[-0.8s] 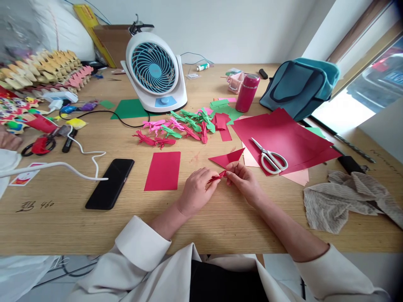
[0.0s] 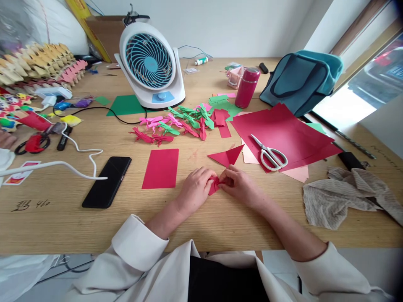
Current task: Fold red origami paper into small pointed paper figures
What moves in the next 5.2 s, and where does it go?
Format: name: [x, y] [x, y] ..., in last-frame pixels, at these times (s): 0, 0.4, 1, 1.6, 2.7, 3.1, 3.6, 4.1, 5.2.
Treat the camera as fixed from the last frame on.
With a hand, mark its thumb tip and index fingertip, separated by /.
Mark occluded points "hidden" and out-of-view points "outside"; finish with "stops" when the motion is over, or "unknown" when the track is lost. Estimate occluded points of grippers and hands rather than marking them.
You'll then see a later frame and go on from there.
left hand: [211, 181]/[216, 181] [213, 184]/[218, 185] [212, 190]/[220, 187] [210, 194]/[221, 187] [210, 188]/[219, 184] [217, 187]/[219, 186] [216, 183]/[217, 185] stops
right hand: [223, 184]/[222, 185] [224, 185]/[220, 186] [226, 192]/[219, 191] [228, 196]/[219, 191] [224, 192]/[222, 190] [224, 189]/[223, 190] [226, 187]/[225, 190] [227, 183]/[229, 189] [226, 183]/[227, 186]

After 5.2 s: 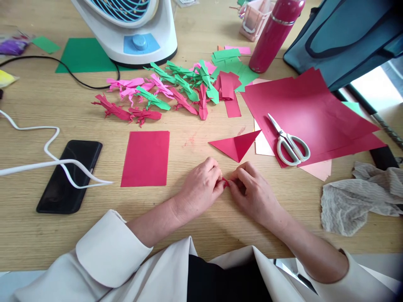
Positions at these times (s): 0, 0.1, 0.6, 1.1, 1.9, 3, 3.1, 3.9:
left hand: [221, 181]/[220, 183] [220, 180]/[220, 183] [221, 180]/[220, 182] [220, 180]/[221, 181] [213, 195]/[221, 183] stops
right hand: [232, 182]/[233, 186] [235, 181]/[232, 185] [240, 194]/[226, 186] [239, 195]/[226, 185] [238, 194]/[225, 185] [243, 194]/[231, 189] [245, 192]/[231, 185] [243, 196]/[234, 196]

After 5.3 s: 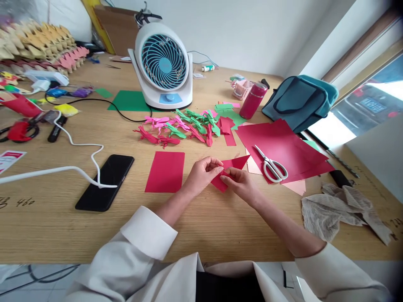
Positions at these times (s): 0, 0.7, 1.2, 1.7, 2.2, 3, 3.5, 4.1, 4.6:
small folded red origami paper: [220, 180] [225, 181] [225, 181] [225, 181] [225, 182] [227, 184] [227, 185] [228, 180] [229, 180]
left hand: [223, 168]/[222, 166] [227, 173]/[221, 177] [227, 172]/[222, 177] [228, 174]/[223, 177] [224, 175]/[229, 175] [229, 178]/[226, 179] [228, 178]/[223, 178] [229, 177]/[226, 177] [228, 178]/[229, 177]
right hand: [219, 176]/[223, 182] [222, 180]/[222, 182] [223, 177]/[224, 180] [223, 176]/[224, 180] [227, 175]/[226, 181] [226, 177]/[224, 181] [225, 176]/[223, 181] [230, 174]/[228, 176] [231, 174]/[228, 176]

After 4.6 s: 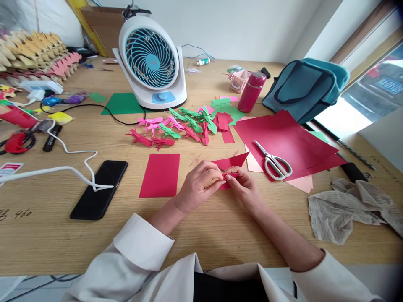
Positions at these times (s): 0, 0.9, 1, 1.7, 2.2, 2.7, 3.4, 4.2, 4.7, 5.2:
small folded red origami paper: [225, 182] [225, 182] [225, 182] [224, 183] [224, 183] [224, 183] [225, 183] [230, 191] stops
left hand: [223, 181]/[224, 180] [223, 180]/[224, 180] [223, 180]/[223, 180] [222, 179]/[222, 180] [222, 180]/[223, 179] [222, 180]/[223, 180] [221, 178]/[222, 181] [227, 185]/[228, 188] [227, 186]/[227, 190] [227, 188]/[227, 191]
right hand: [227, 176]/[224, 177] [226, 177]/[223, 177] [226, 177]/[223, 177] [225, 177]/[223, 176] [226, 176]/[223, 177] [226, 177]/[224, 177] [226, 178]/[224, 179] [226, 184]/[224, 187] stops

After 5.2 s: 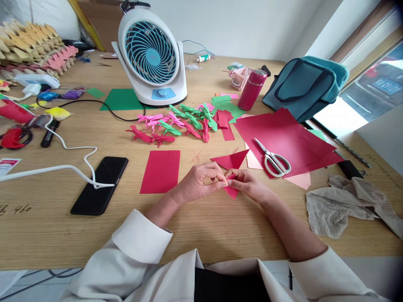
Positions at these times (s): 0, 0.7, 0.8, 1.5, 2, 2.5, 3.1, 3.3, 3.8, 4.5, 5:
small folded red origami paper: [230, 188] [230, 188] [230, 188] [230, 187] [230, 186] [228, 186] [228, 183] [229, 181] [228, 181] [225, 180] [223, 180]
left hand: [228, 184]/[228, 186] [225, 182]/[229, 185] [223, 181]/[228, 185] [222, 182]/[224, 185] [221, 180]/[222, 183] [217, 181]/[222, 183] [219, 175]/[221, 179] [219, 176]/[224, 177] [223, 175]/[224, 177] [223, 172]/[220, 177] [220, 170]/[217, 175]
right hand: [226, 182]/[225, 185] [226, 183]/[224, 186] [226, 183]/[224, 184] [224, 179]/[224, 183] [225, 179]/[224, 183] [223, 180]/[223, 183] [225, 176]/[225, 179] [226, 174]/[225, 176] [226, 172]/[226, 175] [224, 172]/[222, 175] [222, 176]/[219, 176]

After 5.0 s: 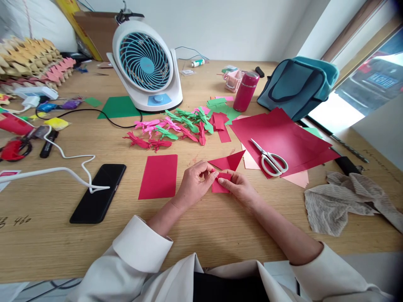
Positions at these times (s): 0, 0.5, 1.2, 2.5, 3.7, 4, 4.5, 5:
right hand: [219, 179]/[216, 178] [218, 181]/[217, 184] [218, 179]/[218, 181] [219, 180]/[219, 182] [216, 181]/[220, 183] [216, 181]/[218, 186] stops

